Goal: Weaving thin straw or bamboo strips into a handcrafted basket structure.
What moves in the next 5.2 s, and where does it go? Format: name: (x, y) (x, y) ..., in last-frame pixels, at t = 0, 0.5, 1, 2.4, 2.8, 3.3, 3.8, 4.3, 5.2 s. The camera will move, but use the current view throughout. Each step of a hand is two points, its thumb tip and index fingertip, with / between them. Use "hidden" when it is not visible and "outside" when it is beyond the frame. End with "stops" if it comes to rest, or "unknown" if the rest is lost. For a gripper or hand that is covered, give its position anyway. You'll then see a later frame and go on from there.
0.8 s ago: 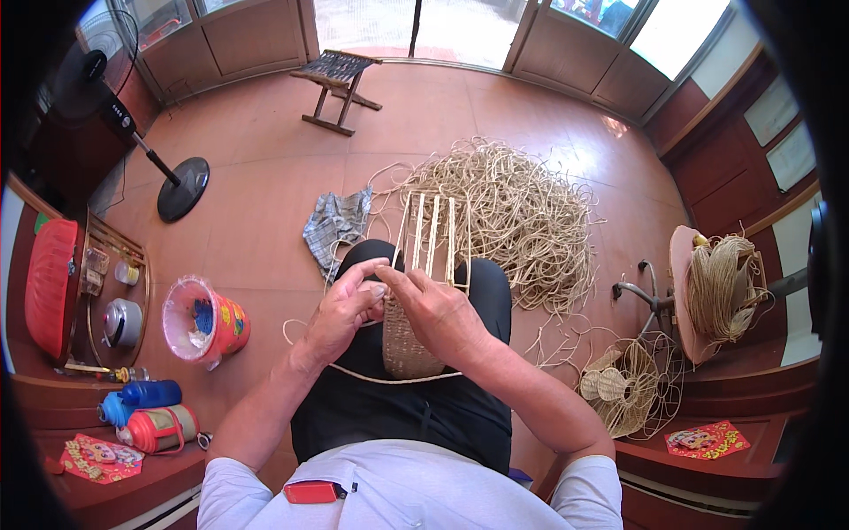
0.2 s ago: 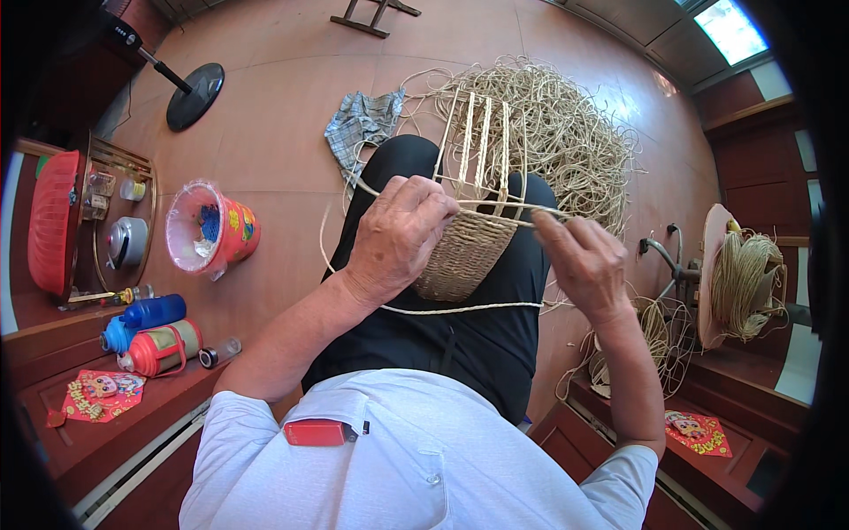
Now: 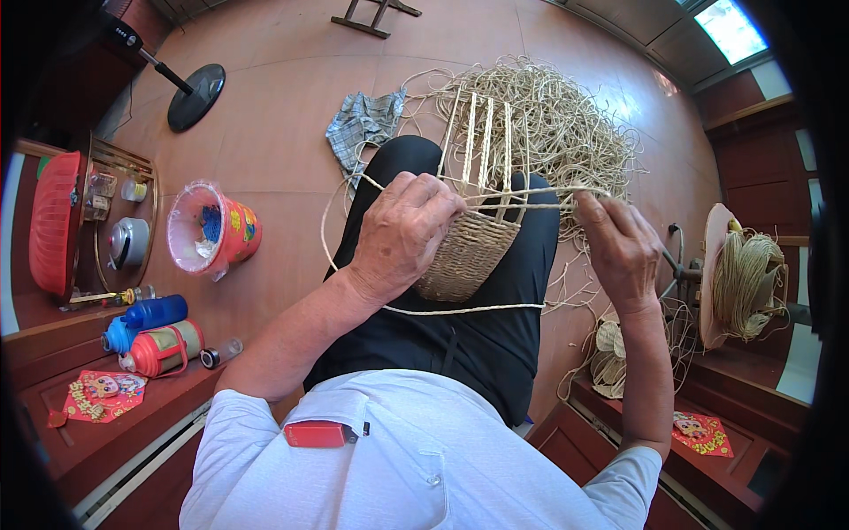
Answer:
partly woven straw basket: (474, 219) (478, 216) (475, 212) (462, 208) (457, 202) (456, 203) (463, 203) (469, 199) (467, 214)
long straw weaving strand: (431, 313) (429, 313) (432, 312) (444, 311) (446, 310) (443, 309) (465, 309) (631, 283) (423, 163)
left hand: (451, 214)/(455, 206) (459, 201)/(461, 199) (458, 220)/(462, 209) (483, 243)/(501, 210) (479, 241)/(498, 213) (462, 242)/(478, 227) (504, 244)/(519, 220) (525, 234)/(528, 230) (385, 135)/(384, 157)
right hand: (586, 211)/(578, 186) (556, 207)/(564, 183) (497, 221)/(500, 181) (502, 211)/(522, 188) (515, 223)/(522, 189) (506, 205)/(500, 185) (550, 212)/(547, 203) (710, 336)/(711, 336) (612, 268)/(610, 253)

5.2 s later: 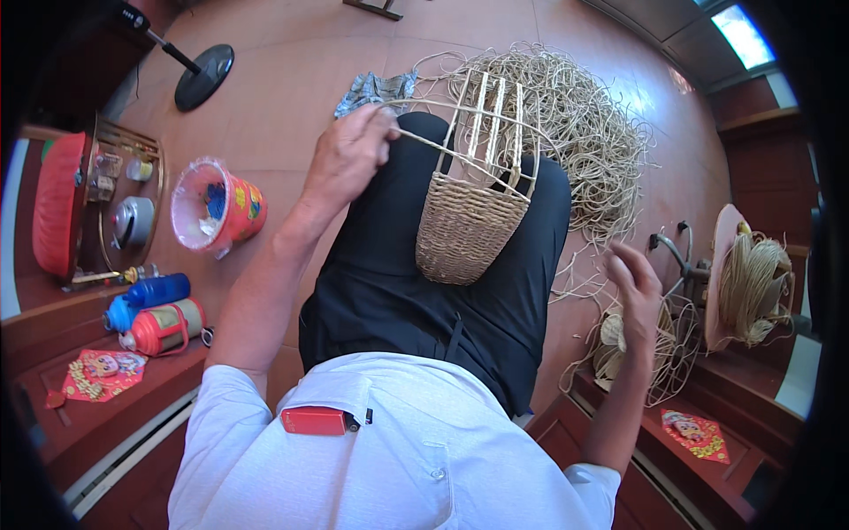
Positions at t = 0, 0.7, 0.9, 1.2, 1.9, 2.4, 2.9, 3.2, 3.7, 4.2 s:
partly woven straw basket: (475, 196) (475, 196) (475, 196) (475, 197) (456, 186) (456, 183) (456, 177) (444, 173) (474, 198) (471, 196)
long straw weaving strand: (431, 143) (383, 154) (385, 159) (394, 160) stops
left hand: (394, 112)/(392, 135) (310, 291)/(309, 299) (306, 338)/(308, 336) (309, 317)/(315, 312) (291, 294)/(294, 295) (293, 289)/(295, 287) (309, 297)/(309, 280) (301, 293)/(297, 285) (266, 334)/(260, 336) (246, 321)/(238, 321)
right hand: (619, 260)/(618, 245) (546, 207)/(559, 190) (530, 224)/(541, 211) (470, 249)/(479, 239) (441, 259)/(448, 250) (443, 258)/(452, 251) (442, 258)/(449, 252) (429, 257)/(434, 250) (451, 260)/(455, 253) (448, 260)/(452, 254)

